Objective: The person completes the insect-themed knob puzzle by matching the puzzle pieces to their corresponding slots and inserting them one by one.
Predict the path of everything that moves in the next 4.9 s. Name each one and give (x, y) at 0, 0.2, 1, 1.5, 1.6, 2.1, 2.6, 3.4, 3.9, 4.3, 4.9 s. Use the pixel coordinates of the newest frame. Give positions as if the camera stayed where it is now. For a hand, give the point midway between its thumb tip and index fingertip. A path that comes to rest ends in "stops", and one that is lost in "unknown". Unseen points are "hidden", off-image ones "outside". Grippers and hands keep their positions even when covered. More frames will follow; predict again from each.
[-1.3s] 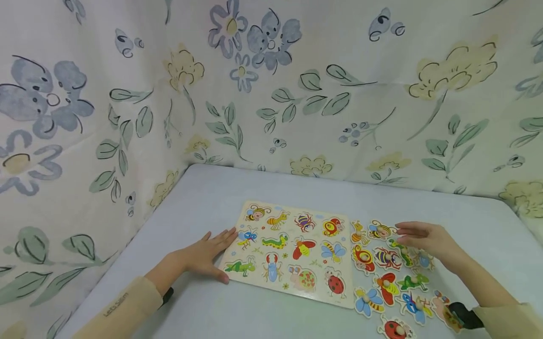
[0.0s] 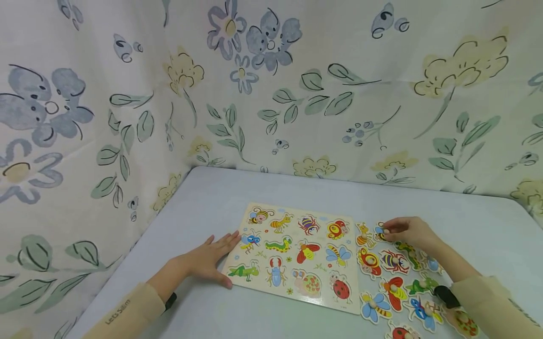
bee puzzle piece: (385, 232) (385, 231) (374, 225) (355, 225) (351, 225) (325, 225) (309, 227) (281, 220) (273, 216) (260, 216) (258, 215)
right hand: (383, 232) (384, 235) (374, 226) (355, 226) (351, 226) (324, 227) (309, 230) (279, 221) (270, 214) (263, 214) (257, 215)

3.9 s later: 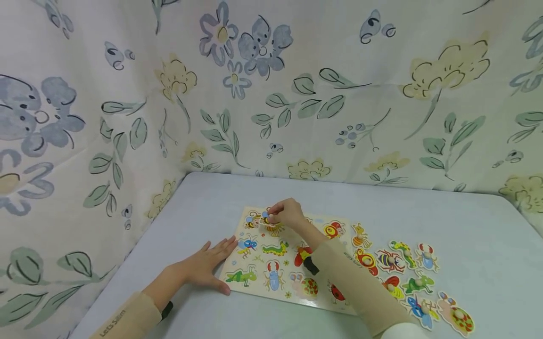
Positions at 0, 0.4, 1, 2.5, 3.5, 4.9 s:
bee puzzle piece: (269, 219) (256, 219) stops
right hand: (267, 217) (259, 218) (253, 219) (250, 220) (266, 221) (342, 229)

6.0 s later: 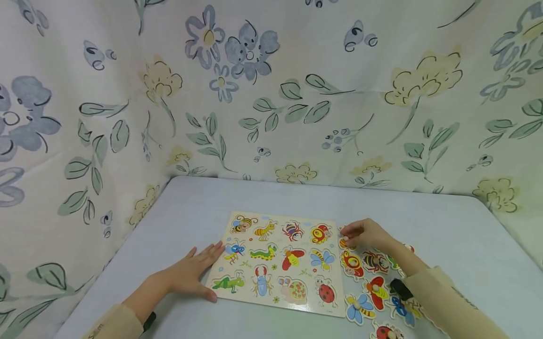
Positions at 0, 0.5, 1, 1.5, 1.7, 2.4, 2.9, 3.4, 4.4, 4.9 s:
orange ant puzzle piece: (346, 239) (346, 240) (346, 239) (348, 236) (347, 236) (336, 237) (323, 237) (312, 239) (296, 239) (286, 240)
right hand: (343, 242) (344, 243) (344, 242) (346, 239) (344, 239) (333, 238) (322, 237) (309, 239) (293, 241) (284, 240)

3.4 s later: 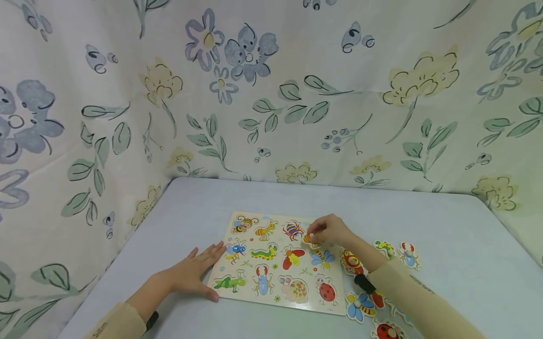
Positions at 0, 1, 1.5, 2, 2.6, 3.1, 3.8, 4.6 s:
orange ant puzzle piece: (312, 238) (296, 238) (286, 240) (278, 239) (272, 237) (266, 231) stops
right hand: (309, 238) (293, 241) (284, 240) (276, 239) (270, 238) (264, 231) stops

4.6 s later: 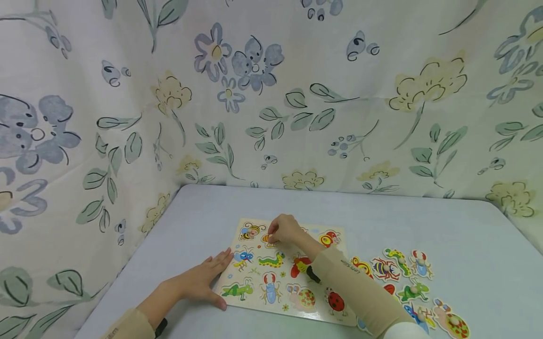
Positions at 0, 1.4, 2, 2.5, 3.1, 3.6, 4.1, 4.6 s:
right hand: (267, 239) (303, 230) (333, 235) (353, 243) (372, 256) (382, 265) (383, 271) (384, 272)

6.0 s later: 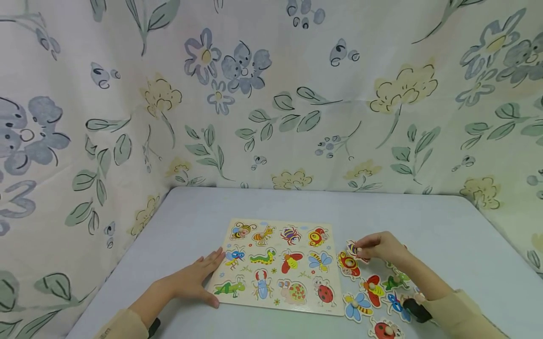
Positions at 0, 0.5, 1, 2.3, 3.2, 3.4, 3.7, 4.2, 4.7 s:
striped spider puzzle piece: (358, 250) (345, 248) (332, 245) (310, 238) (301, 237) (297, 238) (293, 237) stops
right hand: (356, 252) (343, 250) (332, 248) (310, 240) (301, 238) (298, 238) (295, 237) (291, 237) (290, 238)

